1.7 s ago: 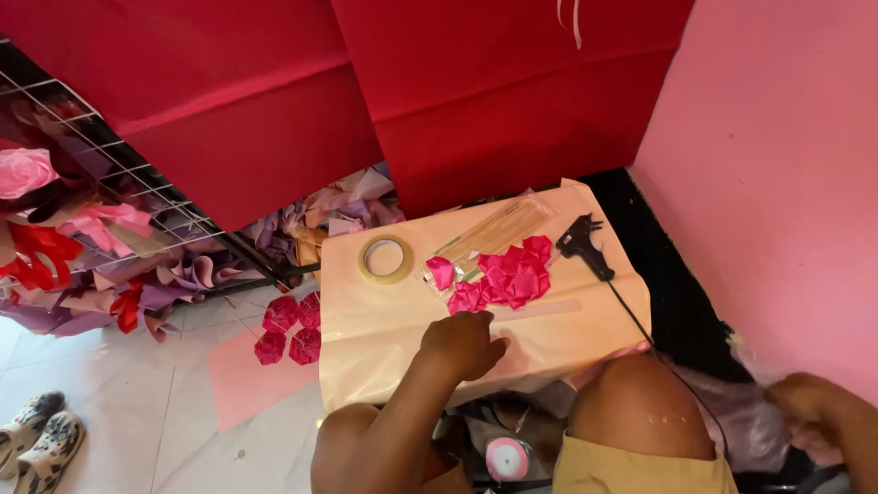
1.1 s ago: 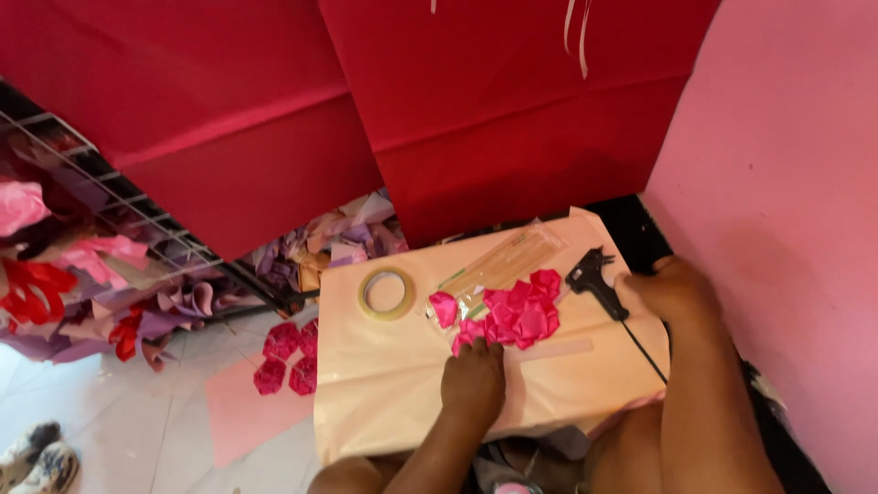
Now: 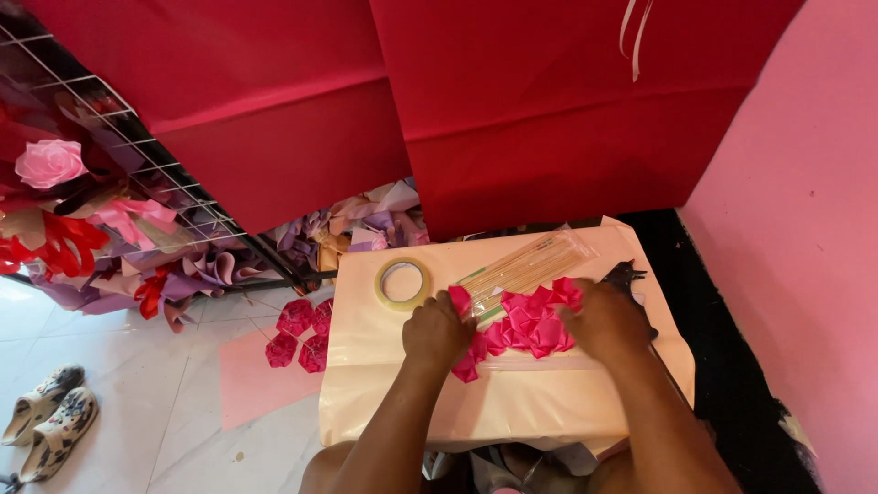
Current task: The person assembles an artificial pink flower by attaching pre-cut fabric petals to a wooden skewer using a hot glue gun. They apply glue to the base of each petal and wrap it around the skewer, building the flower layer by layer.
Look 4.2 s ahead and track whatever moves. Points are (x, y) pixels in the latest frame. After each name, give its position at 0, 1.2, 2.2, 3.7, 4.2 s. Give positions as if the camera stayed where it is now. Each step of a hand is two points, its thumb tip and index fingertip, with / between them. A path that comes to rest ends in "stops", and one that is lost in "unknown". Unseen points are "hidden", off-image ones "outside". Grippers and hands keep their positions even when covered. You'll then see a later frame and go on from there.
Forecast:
clear packet of wooden skewers: (527, 270) (521, 277) (496, 272) (509, 279) (506, 281)
pink fabric petal: (460, 299) (431, 304) (444, 308) (438, 316) (396, 313)
left hand: (472, 322)/(447, 312) (438, 309)/(428, 316) (451, 332)/(444, 332) (441, 341)/(425, 334) (400, 334)/(387, 332)
right hand: (561, 310)/(572, 287) (491, 309)/(490, 306) (488, 303)/(492, 300) (481, 316)/(483, 313) (481, 315)/(480, 320)

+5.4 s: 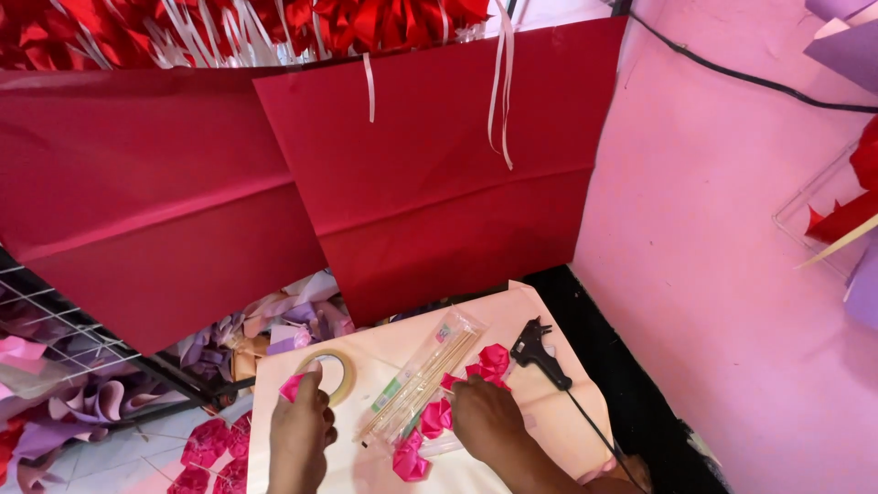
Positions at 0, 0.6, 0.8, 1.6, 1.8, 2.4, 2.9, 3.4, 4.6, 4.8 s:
black hot glue gun: (534, 349) (534, 349) (528, 335) (545, 309) (502, 337) (448, 385) (449, 381) (457, 371) (459, 368) (453, 374)
pink fabric petal: (292, 387) (382, 379) (383, 370) (390, 364) (397, 358) (387, 358) (389, 360) (398, 364) stops
wooden skewer: (442, 390) (403, 419) hidden hidden hidden (405, 436) stops
left hand: (317, 365)/(312, 389) (384, 364)/(408, 371) (385, 371)/(395, 384) (377, 368)/(386, 390) (390, 372)/(401, 364) (383, 366)/(401, 385) (385, 367)/(403, 383) (390, 373)/(404, 387) (398, 376)/(417, 380) (396, 375)/(411, 387)
right hand: (462, 409)/(460, 404) (423, 430)/(437, 420) (503, 356)/(516, 332) (547, 346)/(571, 301) (496, 366)/(485, 365) (452, 413)/(441, 385) (453, 406)/(461, 427) (464, 398)/(446, 366) (468, 393)/(452, 369) (467, 400)/(453, 386)

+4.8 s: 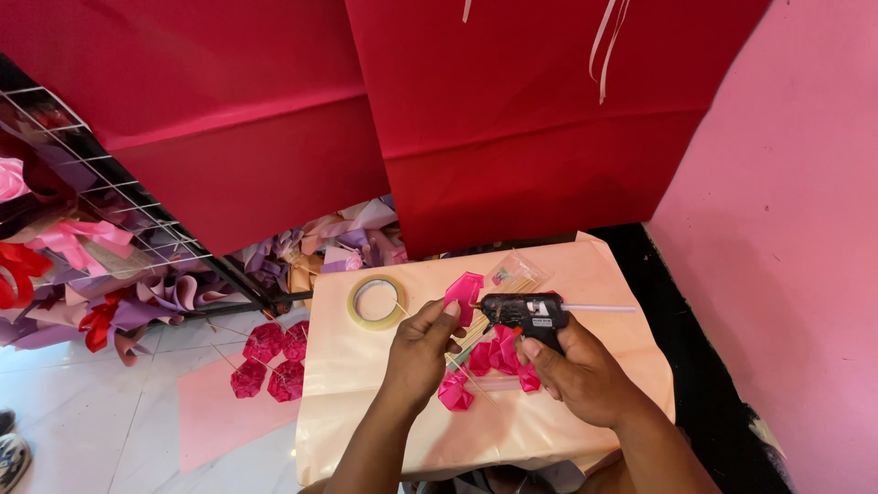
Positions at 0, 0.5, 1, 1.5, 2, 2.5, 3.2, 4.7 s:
black hot glue gun: (530, 313) (586, 280) (591, 303) (597, 309) stops
pink fabric petal: (464, 295) (443, 289) (439, 288) (438, 288) (410, 280) (418, 284) (444, 298) (454, 282)
wooden skewer: (461, 368) (461, 368) (461, 368) (459, 367) (523, 265) (544, 264) (503, 329) (483, 337)
left hand: (456, 307)/(468, 321) (435, 300)/(446, 295) (433, 296)/(445, 292) (433, 297)/(448, 302) (403, 288)/(417, 286) (410, 293)/(423, 288) (433, 307)/(447, 303) (445, 300)/(449, 285)
right hand: (529, 343)/(513, 326) (577, 304)/(594, 259) (574, 330)/(605, 300) (476, 396)/(482, 378) (551, 337)/(538, 314) (560, 318)/(539, 305) (545, 338)/(517, 327) (488, 349)/(483, 339)

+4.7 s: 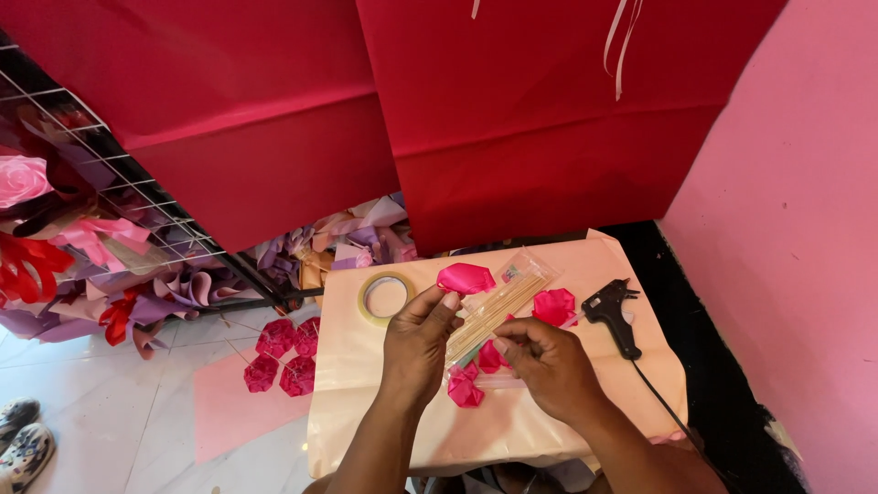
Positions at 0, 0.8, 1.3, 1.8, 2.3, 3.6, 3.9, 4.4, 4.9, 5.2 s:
pink fabric petal: (465, 279) (472, 283) (472, 290) (472, 295) (466, 302) (466, 303) (459, 305) (460, 311) (460, 312) (466, 307)
wooden skewer: (494, 333) (493, 326) (504, 327) (507, 324) (507, 326) (507, 329) (499, 337) (494, 343) (488, 360) (494, 354)
left hand: (455, 296)/(460, 282) (459, 299)/(468, 290) (451, 296)/(468, 295) (452, 296)/(462, 287) (447, 299)/(450, 297) (476, 315)/(465, 283) (476, 319)/(465, 279) (478, 322)/(488, 308) (475, 326)/(490, 323) (462, 328)/(493, 303)
right hand: (498, 346)/(494, 336) (503, 339)/(500, 336) (518, 337)/(515, 336) (524, 331)/(520, 341) (522, 333)/(520, 342) (521, 338)/(517, 345) (513, 346)/(506, 355) (506, 350)/(507, 368) (498, 365)/(493, 384) (507, 360)/(499, 376)

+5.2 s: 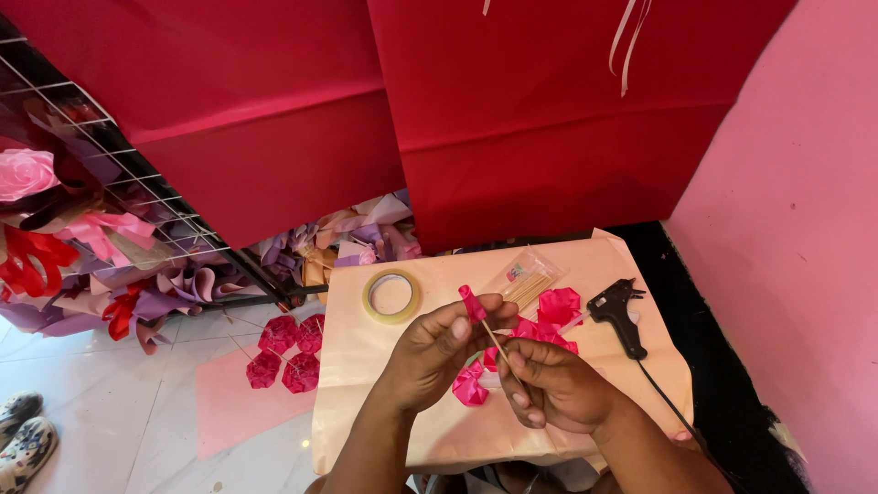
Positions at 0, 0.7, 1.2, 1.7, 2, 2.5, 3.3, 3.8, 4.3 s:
black hot glue gun: (617, 310) (617, 310) (617, 310) (617, 310) (617, 310) (617, 310) (617, 310) (627, 297) (609, 273)
pink fabric petal: (472, 305) (467, 300) (470, 301) (481, 315) (481, 315) (489, 328) (501, 286) (507, 267) (493, 263)
wooden skewer: (501, 353) (496, 358) (494, 354) (500, 363) (500, 366) (504, 376) (506, 350) (485, 303) (483, 303)
left hand: (468, 326)/(499, 302) (478, 314)/(494, 315) (481, 315)/(495, 314) (482, 325)/(504, 317) (487, 329)/(505, 324) (488, 340)/(515, 326) (508, 327)/(520, 330) (478, 311)/(494, 309) (477, 311)/(488, 309)
right hand: (512, 359)/(504, 374) (505, 361)/(496, 378) (501, 363)/(495, 373) (507, 375)/(498, 392) (506, 372)/(496, 389) (511, 386)/(503, 407) (513, 342)/(484, 336) (644, 339)/(656, 317) (605, 310)/(588, 304)

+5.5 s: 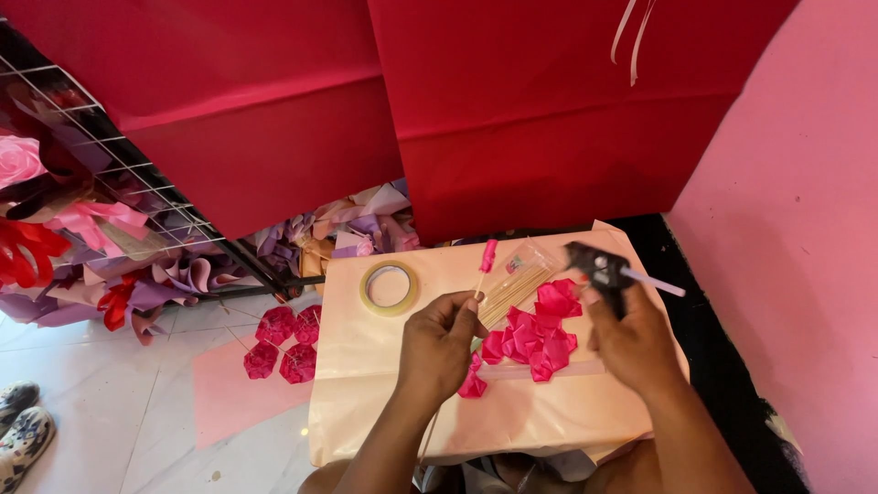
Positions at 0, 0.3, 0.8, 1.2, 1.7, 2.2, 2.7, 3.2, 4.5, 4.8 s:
black hot glue gun: (601, 272) (638, 290) (630, 296) (639, 287) (645, 292) stops
pink fabric petal: (488, 255) (475, 245) (490, 252) (492, 254) (499, 259) (485, 256) (510, 271) (552, 304) (567, 310) (568, 311)
wooden skewer: (476, 296) (463, 285) (471, 291) (473, 290) (480, 295) (466, 323) (493, 312) (521, 334) (536, 341) (538, 341)
pink fabric petal: hidden hidden (552, 295) (552, 295) (551, 295) (540, 309) (546, 316) (578, 299) (591, 310) (595, 310)
left hand: (468, 307)/(481, 301) (456, 298)/(470, 290) (463, 297)/(477, 290) (466, 299)/(478, 295) (473, 303)/(485, 299) (493, 317)/(496, 309) (502, 316)/(516, 337) (523, 336)/(538, 359) (536, 346)/(524, 377) (539, 347)/(525, 379)
right hand: (588, 293)/(593, 305) (632, 318)/(673, 289) (610, 333)/(650, 310) (636, 326)/(679, 294) (544, 312)/(557, 285) (537, 317)/(534, 329) (530, 314)/(534, 319) (558, 305)/(571, 292) (561, 315)/(557, 319) (562, 314)/(559, 317)

